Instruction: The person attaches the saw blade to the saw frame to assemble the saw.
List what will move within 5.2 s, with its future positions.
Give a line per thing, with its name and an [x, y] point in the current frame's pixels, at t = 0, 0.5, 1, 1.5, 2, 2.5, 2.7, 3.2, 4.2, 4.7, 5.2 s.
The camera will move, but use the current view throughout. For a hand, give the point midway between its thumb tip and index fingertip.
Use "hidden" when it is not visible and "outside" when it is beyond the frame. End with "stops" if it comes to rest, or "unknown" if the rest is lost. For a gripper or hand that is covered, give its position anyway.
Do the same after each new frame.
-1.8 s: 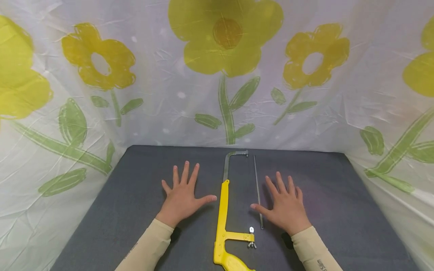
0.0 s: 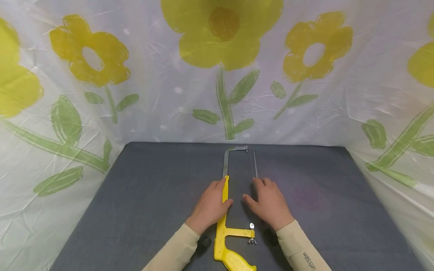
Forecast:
thin metal hacksaw blade: [256, 169] [256, 169] [257, 183] [256, 181] [255, 182] [255, 182] [255, 182] [255, 182] [252, 184] [249, 183] [249, 183]
right hand: [245, 188] [251, 193] [255, 198] [257, 199] [258, 199] [257, 199] [257, 199] [256, 193] [253, 194] [250, 193] [250, 195]

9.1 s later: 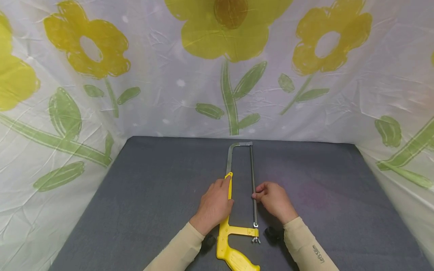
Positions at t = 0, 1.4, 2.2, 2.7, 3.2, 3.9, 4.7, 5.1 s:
left hand: [227, 188] [227, 188] [225, 201] [225, 209] stops
right hand: [251, 193] [251, 194] [258, 218] [253, 237] [252, 240] stops

